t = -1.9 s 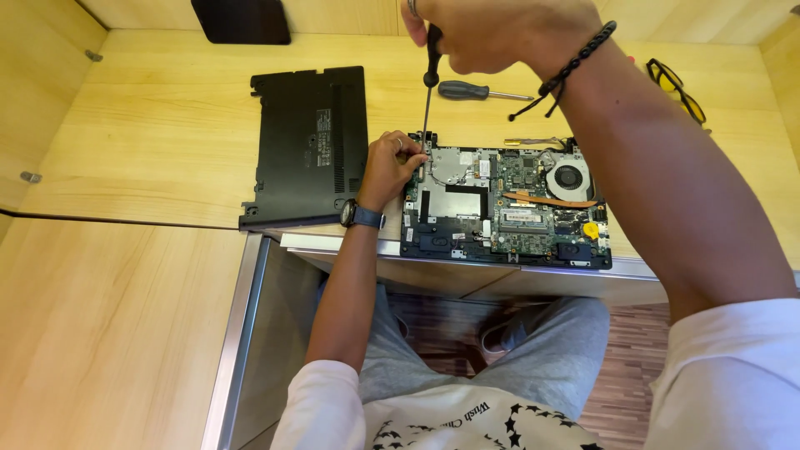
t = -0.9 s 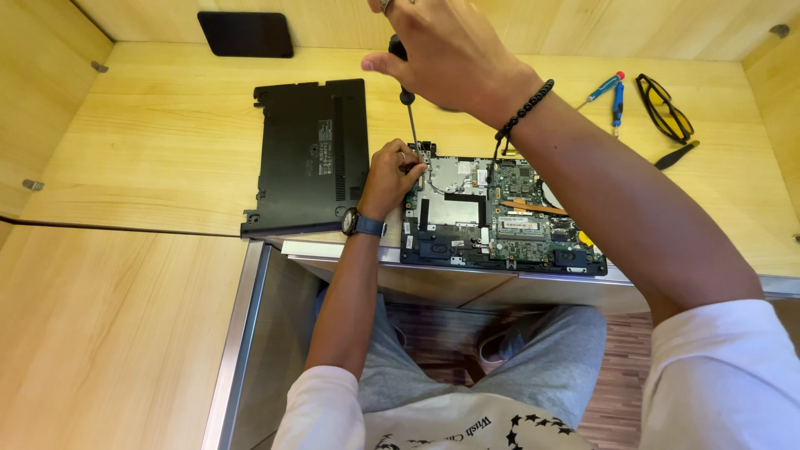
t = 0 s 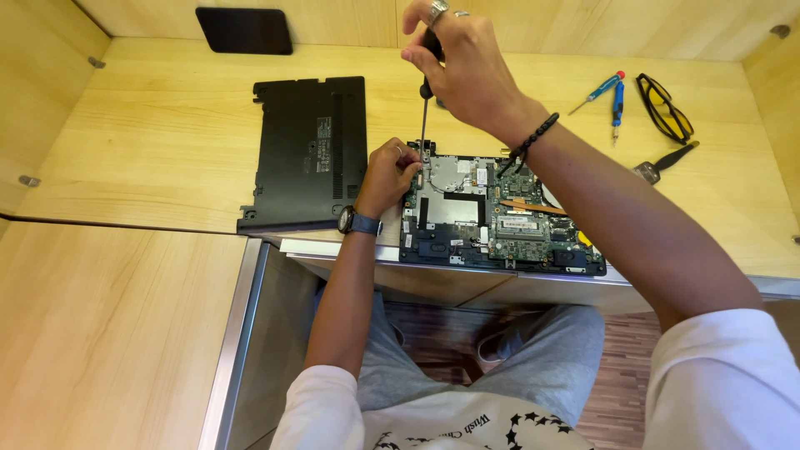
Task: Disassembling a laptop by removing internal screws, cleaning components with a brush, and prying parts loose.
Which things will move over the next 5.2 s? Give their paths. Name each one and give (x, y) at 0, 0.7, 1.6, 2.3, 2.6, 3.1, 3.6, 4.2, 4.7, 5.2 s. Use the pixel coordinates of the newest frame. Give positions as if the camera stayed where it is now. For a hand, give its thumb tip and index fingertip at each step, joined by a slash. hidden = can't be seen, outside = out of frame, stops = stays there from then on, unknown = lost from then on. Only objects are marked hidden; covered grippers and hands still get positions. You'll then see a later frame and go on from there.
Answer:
long black-handled screwdriver: (426, 90) (428, 87) (431, 84) (428, 85) (434, 90) (430, 90) (428, 89) (421, 97) (431, 91) (444, 87)
black laptop bottom cover: (309, 153) (309, 153) (295, 142) (296, 145) (295, 137) (275, 127) (277, 135) stops
left hand: (421, 163)/(418, 163) (371, 147)/(383, 142) (341, 151)/(358, 139) (337, 222)/(310, 184) (313, 210)/(307, 186) (294, 194)/(290, 184) (309, 203)/(302, 196) (382, 267)/(381, 275) (406, 252)/(409, 268) (424, 250)/(430, 265)
right hand: (407, 52)/(411, 35) (439, 32)/(429, 33) (451, 33)/(431, 20) (449, 36)/(423, 39) (450, 39)/(452, 39) (442, 42)/(443, 39) (440, 40)/(424, 34) (430, 49)/(417, 40) (457, 40)/(442, 30) (472, 34)/(450, 27)

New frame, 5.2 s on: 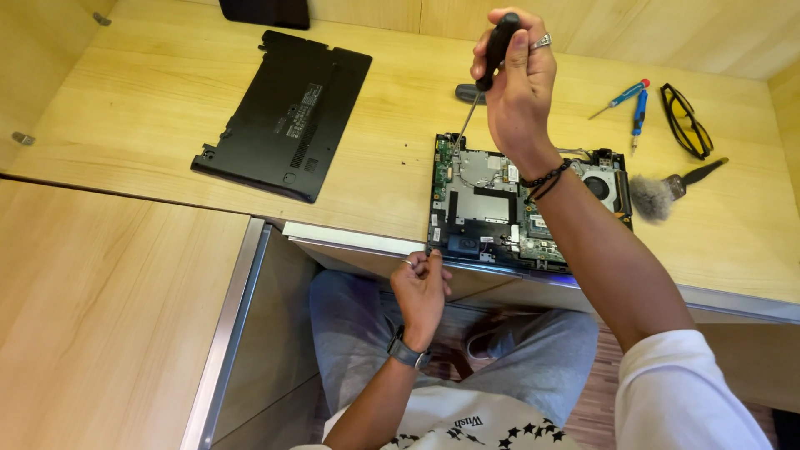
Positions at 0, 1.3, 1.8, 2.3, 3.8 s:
long black-handled screwdriver: (482, 84) (482, 94) (481, 83) (503, 89) (743, 314)
left hand: (436, 251)/(440, 266) (414, 152)/(411, 156) (415, 157)/(417, 160) (432, 153)/(448, 132) (381, 146)/(387, 137)
right hand: (520, 31)/(496, 21) (495, 47)/(490, 48) (508, 36)/(483, 21) (511, 42)/(530, 28) outside/(797, 325)

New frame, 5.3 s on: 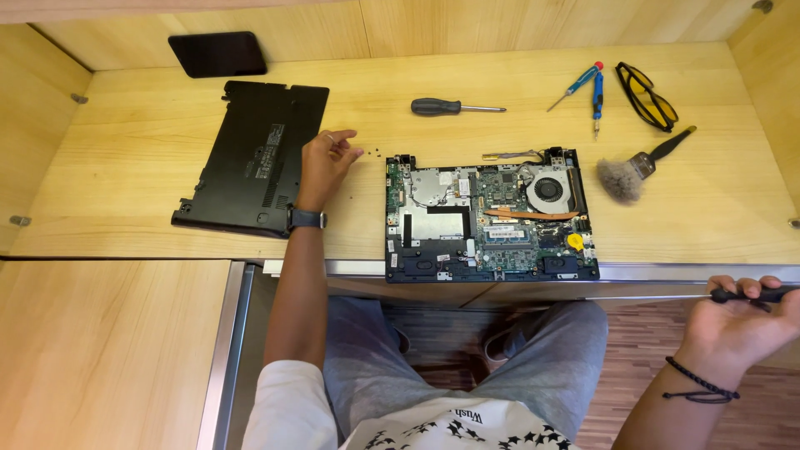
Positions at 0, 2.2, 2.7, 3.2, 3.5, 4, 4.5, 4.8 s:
long black-handled screwdriver: (719, 296) (692, 302) (690, 306) (611, 262) (535, 220) (536, 203) (534, 186) (510, 139)
right hand: (799, 291)/(782, 291) (779, 304)/(756, 292) (774, 307)/(751, 294) unknown

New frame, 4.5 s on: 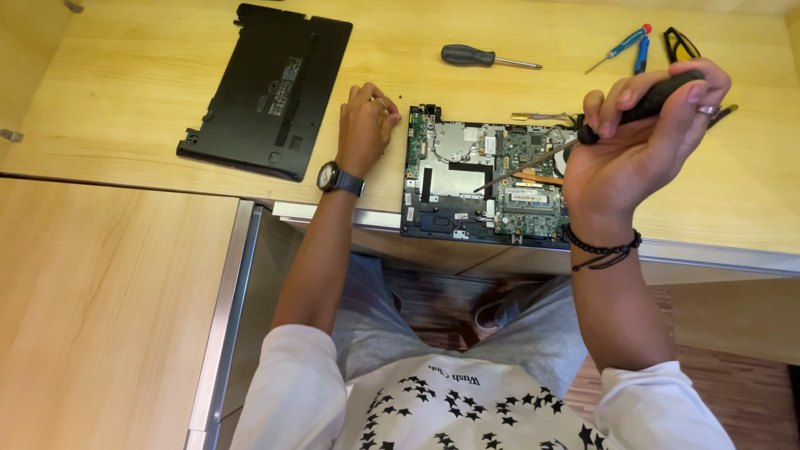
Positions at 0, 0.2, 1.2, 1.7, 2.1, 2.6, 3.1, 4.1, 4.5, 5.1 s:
long black-handled screwdriver: (588, 134) (564, 83) (467, 61) (463, 64) (465, 63) (403, 75) (410, 65) (433, 55) (428, 49) (434, 54)
left hand: (398, 117)/(396, 118) (384, 144)/(384, 144) (386, 146)/(388, 140) (385, 146)/(388, 141) (385, 147)/(388, 141) (421, 137)/(425, 126) (428, 136)/(426, 133) (425, 136)/(429, 128) (430, 138)/(428, 134) (431, 140)/(428, 137)
right hand: (692, 84)/(676, 80) (655, 33)/(643, 34) (506, 7)/outside (496, 5)/(489, 4) (497, 4)/(491, 9) (407, 28)/(381, 26) (414, 13)/(398, 15) outside outside (445, 4)/(426, 11)

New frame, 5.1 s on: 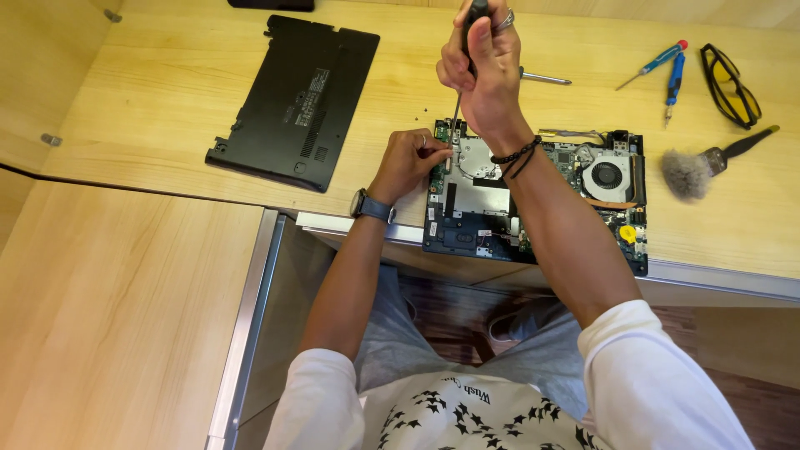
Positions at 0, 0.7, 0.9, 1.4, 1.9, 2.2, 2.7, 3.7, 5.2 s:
long black-handled screwdriver: (466, 72) (457, 80) (466, 74) (469, 83) (480, 80) (478, 85) (483, 84) (473, 92) (483, 87)
right hand: (480, 25)/(460, 30) (438, 37)/(510, 42) (499, 33)/(505, 38) (478, 68)/(506, 63) (460, 84)/(513, 66) (480, 75)/(517, 62) (473, 80)/(516, 64) (466, 100)/(487, 68) (478, 83)/(505, 65)

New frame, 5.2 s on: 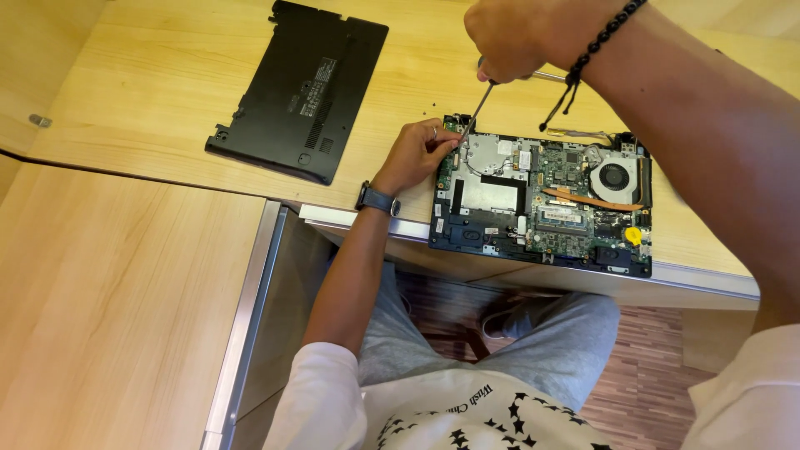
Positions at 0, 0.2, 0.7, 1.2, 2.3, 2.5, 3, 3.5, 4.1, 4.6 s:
long black-handled screwdriver: (492, 80) (483, 77) (497, 80) (504, 88) (513, 68) (497, 76) (488, 72) stops
left hand: (458, 142)/(463, 138) (457, 142)/(464, 138) (459, 145)/(464, 141) (457, 142)/(464, 139) (459, 140)/(466, 131) (461, 140)/(465, 130) (462, 138)/(465, 134) (462, 140)/(464, 136) (443, 157)/(454, 106) (445, 158)/(464, 111)
right hand: (488, 76)/(516, 58) (476, 81)/(503, 53) (506, 90)/(512, 65) outside/(561, 14) (535, 42)/(498, 48) (539, 28)/(495, 77) (519, 22)/(488, 74) (507, 22)/(491, 41) (509, 18)/(487, 45) (517, 15)/(492, 54)

